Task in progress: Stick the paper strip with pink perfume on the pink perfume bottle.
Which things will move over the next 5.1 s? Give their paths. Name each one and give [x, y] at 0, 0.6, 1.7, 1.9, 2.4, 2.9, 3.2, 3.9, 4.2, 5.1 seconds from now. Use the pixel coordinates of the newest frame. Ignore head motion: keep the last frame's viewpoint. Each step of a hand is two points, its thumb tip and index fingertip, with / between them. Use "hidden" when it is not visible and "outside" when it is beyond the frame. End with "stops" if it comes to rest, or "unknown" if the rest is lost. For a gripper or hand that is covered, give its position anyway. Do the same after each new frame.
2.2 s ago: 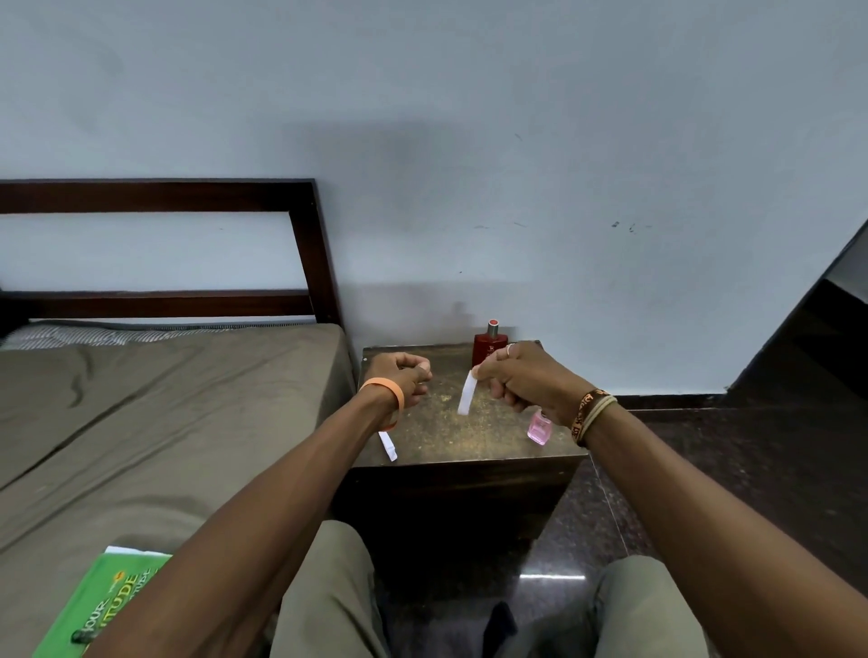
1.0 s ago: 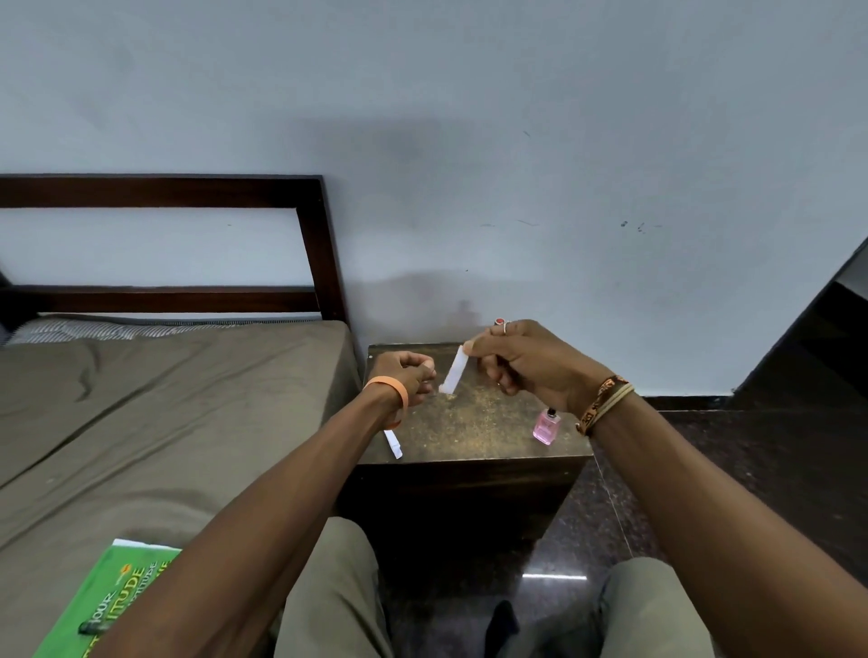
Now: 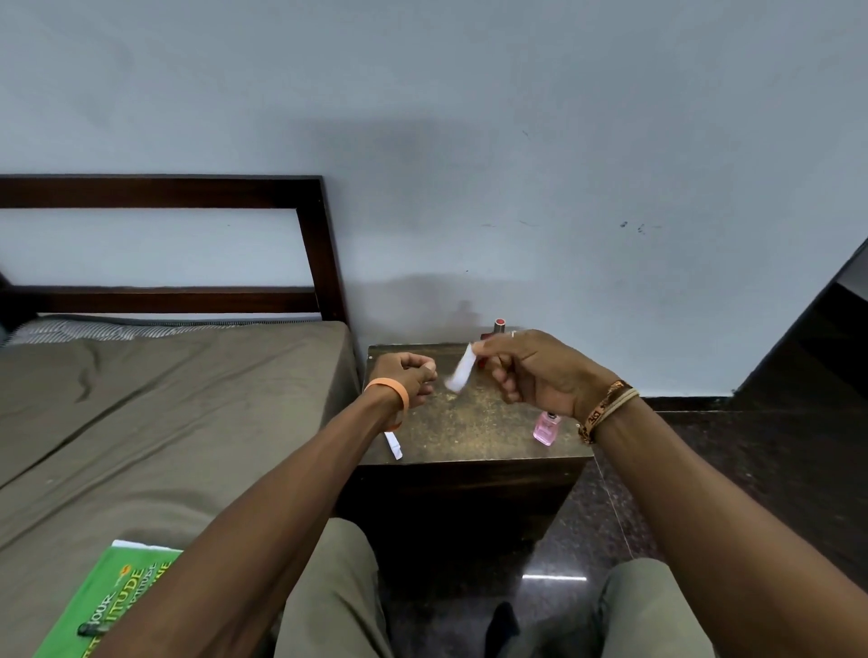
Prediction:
white paper strip: [462, 369] [469, 394] [449, 381] [445, 376] [437, 375] [432, 376] stops
left hand: [431, 364]/[433, 364] [463, 372]/[467, 369] [452, 368]/[447, 363] [447, 363]/[443, 359] [440, 363]/[437, 358] [435, 365]/[434, 359] [432, 368]/[432, 362] [417, 371]/[428, 367] stops
right hand: [473, 355]/[489, 369] [473, 382]/[478, 389] [462, 392]/[441, 396] [461, 391]/[440, 397] [442, 384]/[431, 389] [438, 380]/[429, 384] [440, 376]/[426, 383] [445, 377]/[435, 374] [442, 376]/[430, 369] [441, 376]/[429, 369]

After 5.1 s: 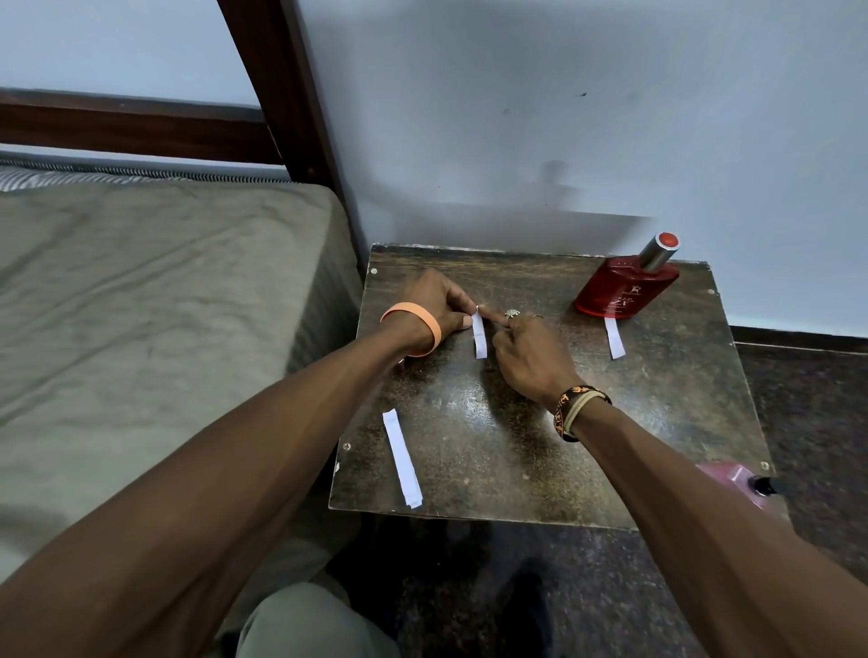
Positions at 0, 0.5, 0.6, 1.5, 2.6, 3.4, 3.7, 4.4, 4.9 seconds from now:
pink perfume bottle: [735, 482] [735, 482] [735, 482] [735, 482] [735, 482] [735, 482] [735, 482] [713, 481] [706, 474]
pink bottle cap: [395, 358] [395, 358] [395, 358] hidden [499, 371] [801, 486] [783, 490] [769, 490] [760, 482]
left hand: [471, 320]/[473, 310] [472, 321]/[476, 310] [469, 320]/[473, 309] [449, 413]/[452, 396] [478, 382]/[504, 371] [755, 507]/[808, 489] [764, 516]/[792, 494] [764, 506]/[769, 490] [765, 502]/[746, 495]
right hand: [506, 330]/[482, 307] [507, 332]/[487, 318] [507, 335]/[480, 312] [518, 432]/[496, 399] [496, 381]/[494, 359] [829, 506]/[786, 479] [796, 512]/[768, 478] [765, 499]/[753, 469] [763, 495]/[757, 467]

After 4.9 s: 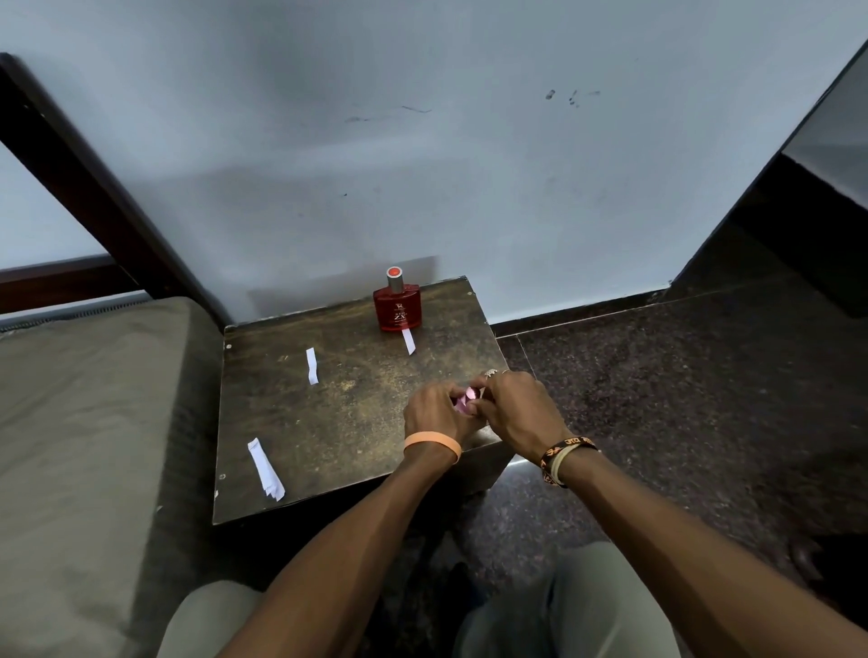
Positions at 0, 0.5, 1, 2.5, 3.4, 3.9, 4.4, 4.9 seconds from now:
left hand: [481, 406]/[473, 407] [466, 405]/[465, 408] [468, 406]/[464, 411] [470, 405]/[464, 413] [471, 402]/[465, 411] [473, 403]/[467, 408] [469, 401]/[465, 412] [462, 415]/[461, 385]
right hand: [466, 400]/[469, 387] [461, 400]/[465, 378] [460, 398]/[465, 387] [458, 401]/[466, 384] [461, 402]/[463, 394] [461, 403]/[461, 379] [466, 402]/[465, 379] [458, 418]/[481, 393]

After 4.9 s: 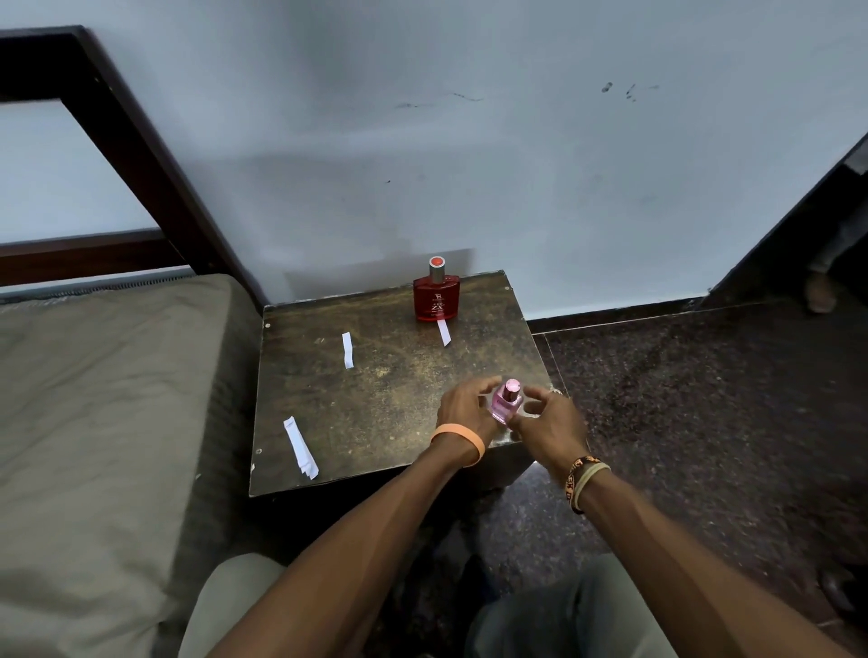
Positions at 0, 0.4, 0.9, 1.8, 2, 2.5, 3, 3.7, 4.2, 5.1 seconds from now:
pink perfume bottle: [505, 406] [476, 387] [355, 324] [338, 322] [338, 320] [336, 321] [339, 322] [335, 319] [340, 325] [340, 327]
pink bottle cap: [511, 389] [479, 370] [361, 301] [338, 297] [338, 295] [337, 296] [339, 296] [334, 295] [339, 303] [338, 307]
left hand: [499, 410]/[499, 380] [474, 388]/[471, 370] [346, 329]/[343, 313] [328, 322]/[326, 308] [329, 321]/[327, 306] [327, 322]/[325, 307] [331, 323]/[328, 308] [325, 320]/[323, 306] [330, 328]/[327, 315] [313, 335]/[315, 318]
right hand: [495, 412]/[519, 389] [472, 385]/[482, 360] [356, 327]/[354, 316] [340, 321]/[346, 309] [341, 321]/[346, 308] [340, 320]/[344, 307] [343, 321]/[346, 308] [353, 323]/[338, 306] [355, 328]/[345, 312] [360, 330]/[361, 304]

